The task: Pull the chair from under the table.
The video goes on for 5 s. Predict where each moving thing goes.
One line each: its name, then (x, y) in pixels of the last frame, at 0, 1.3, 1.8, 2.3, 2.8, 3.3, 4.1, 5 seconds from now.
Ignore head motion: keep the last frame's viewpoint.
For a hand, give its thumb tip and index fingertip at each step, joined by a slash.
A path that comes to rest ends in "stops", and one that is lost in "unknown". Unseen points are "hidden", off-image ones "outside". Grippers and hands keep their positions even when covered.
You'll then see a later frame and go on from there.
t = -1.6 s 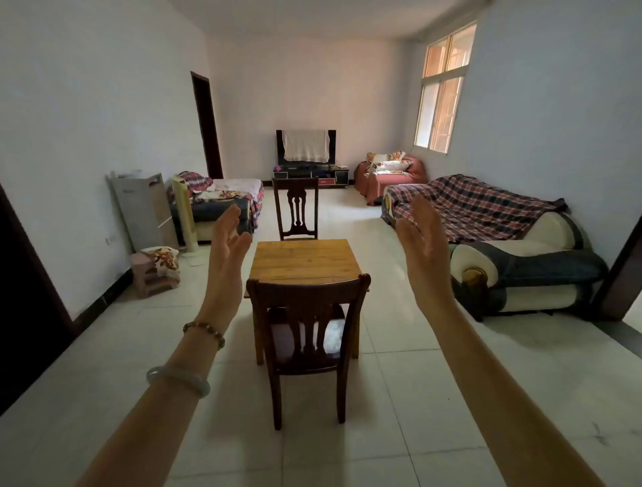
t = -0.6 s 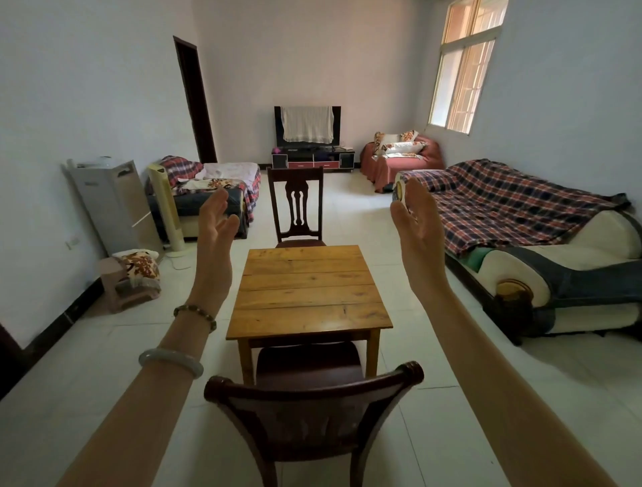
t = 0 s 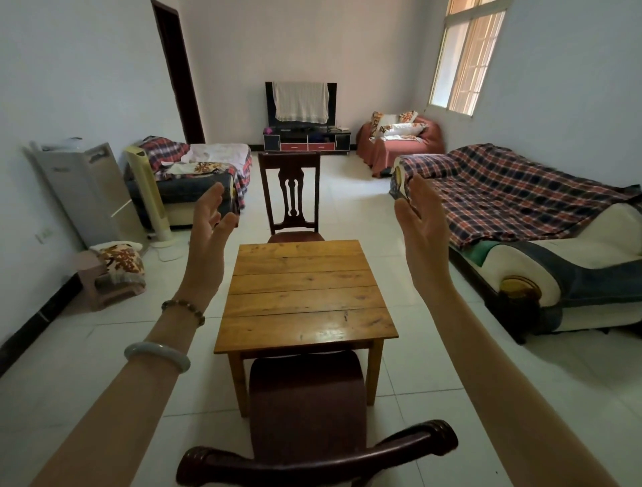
dark red wooden chair: (308, 432) (308, 432) (312, 428) (309, 450) outside outside outside hidden
left hand: (236, 210)/(222, 185) (309, 470)/(312, 401) outside/(315, 437) outside outside unknown
right hand: (394, 201)/(413, 175) (364, 451)/(349, 391) (370, 474)/(350, 433) outside/(354, 482) outside unknown

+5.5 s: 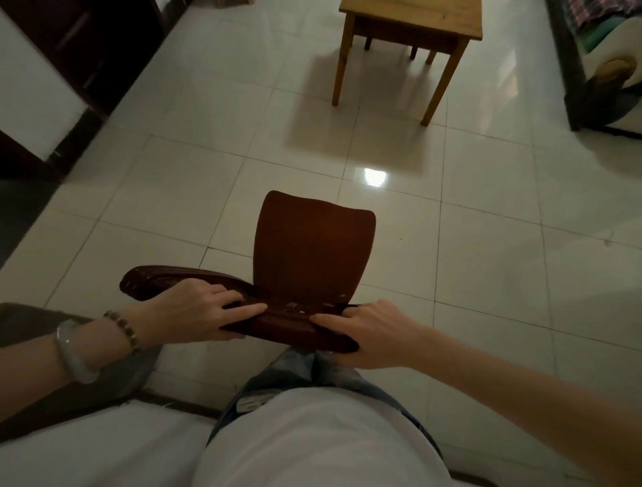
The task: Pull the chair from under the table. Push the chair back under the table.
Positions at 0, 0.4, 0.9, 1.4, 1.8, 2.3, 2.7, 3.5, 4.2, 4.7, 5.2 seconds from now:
dark red wooden chair: (303, 281) (304, 282) (329, 219) stops
left hand: (241, 331)/(264, 303) (256, 337)/(264, 296) (291, 300)/(293, 269) (504, 99)/(466, 53) outside outside outside outside outside outside outside
right hand: (322, 351)/(306, 309) (331, 352)/(309, 311) (327, 312)/(306, 290) (578, 97)/(559, 66) outside outside outside outside outside outside outside

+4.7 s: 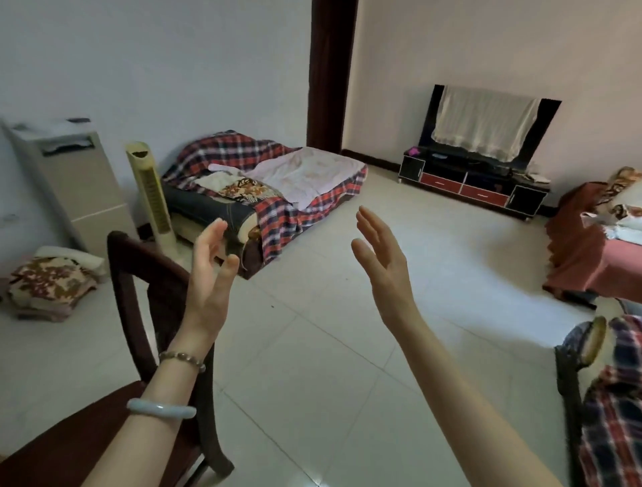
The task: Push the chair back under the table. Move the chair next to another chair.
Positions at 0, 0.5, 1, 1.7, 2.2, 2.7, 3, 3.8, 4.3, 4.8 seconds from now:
dark red wooden chair: (150, 387) (150, 387) (150, 387) (150, 387) (136, 390) (149, 392) (175, 404) (246, 447) outside outside
left hand: (236, 252)/(225, 218) (230, 203)/(196, 194) (181, 208)/(137, 208) (173, 241)/(136, 246) (178, 263)/(166, 285) (192, 271)/(183, 290) (228, 295)/(214, 312) (337, 380)/(314, 399) outside outside
right hand: (351, 238)/(359, 203) (289, 173)/(280, 156) (209, 163)/(195, 147) (144, 217)/(105, 216) (165, 257)/(140, 271) (179, 262)/(159, 270) (216, 277)/(193, 285) (334, 340)/(304, 344) outside/(375, 485) outside

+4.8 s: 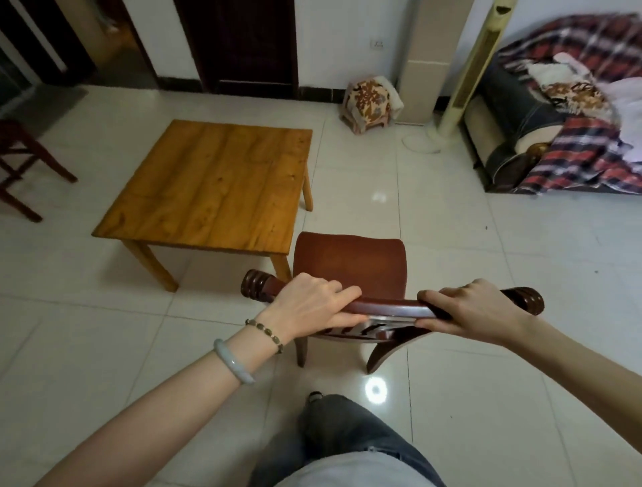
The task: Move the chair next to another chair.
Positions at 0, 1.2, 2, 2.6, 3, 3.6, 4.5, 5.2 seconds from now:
dark red wooden chair: (351, 288) (179, 398) (17, 401) outside outside outside outside outside
left hand: (367, 314)/(353, 287) outside outside outside outside outside outside outside
right hand: (418, 316)/(428, 296) outside outside outside outside outside outside outside

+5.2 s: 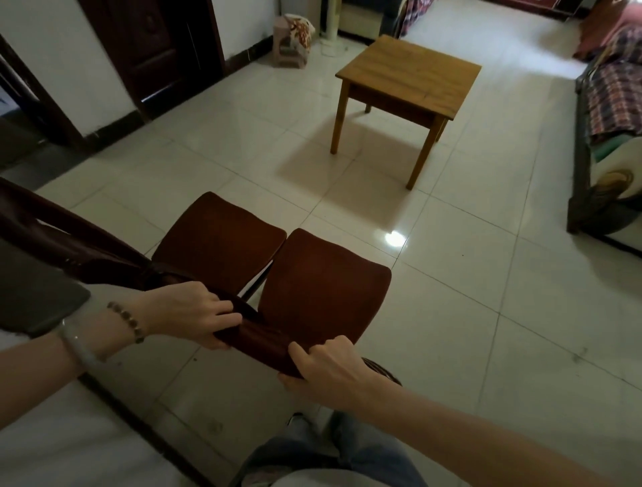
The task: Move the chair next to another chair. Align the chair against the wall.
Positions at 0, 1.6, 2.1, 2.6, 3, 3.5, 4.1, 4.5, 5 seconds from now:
dark red wooden chair: (306, 316) (298, 337) (298, 337) (298, 337) (298, 337) (298, 337) (298, 337) (298, 337) (288, 358)
left hand: (234, 344)/(238, 319) (556, 117)/(521, 63) unknown
right hand: (276, 368)/(291, 341) outside unknown

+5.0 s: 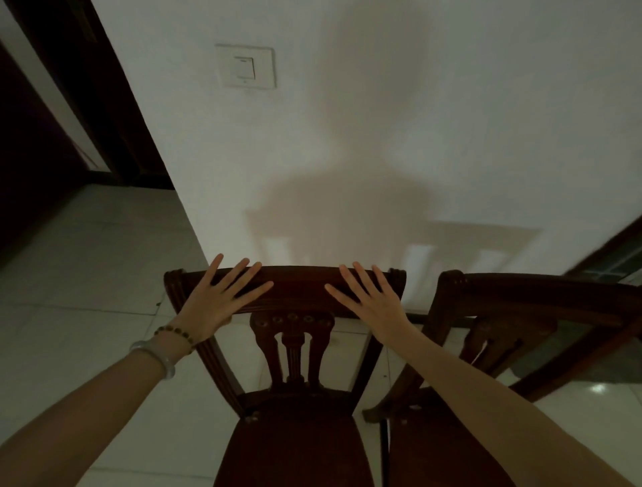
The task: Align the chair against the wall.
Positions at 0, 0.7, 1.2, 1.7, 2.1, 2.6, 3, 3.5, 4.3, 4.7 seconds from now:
dark red wooden chair: (451, 407) (451, 407) (451, 407) (451, 407) (451, 407) (451, 407) (451, 407) (451, 407) (449, 385) (446, 387)
dark red wooden chair: (294, 392) (310, 346) (314, 283) (319, 275) (316, 275) (311, 298) stops
left hand: (215, 328)/(264, 278) (248, 273)/(297, 237) (261, 203)/(298, 173) (271, 193)/(304, 165) (274, 196)/(302, 158) (359, 246)/(359, 186) (489, 378)/(495, 287) (615, 404)/(612, 319) (492, 338)/(520, 279) (447, 316)/(502, 282)
right hand: (372, 311)/(331, 280) (392, 278)/(358, 244) (379, 209)/(355, 180) (383, 198)/(354, 176) (388, 196)/(361, 166) (479, 262)/(477, 201) outside outside (611, 345)/(587, 291) (603, 314)/(568, 290)

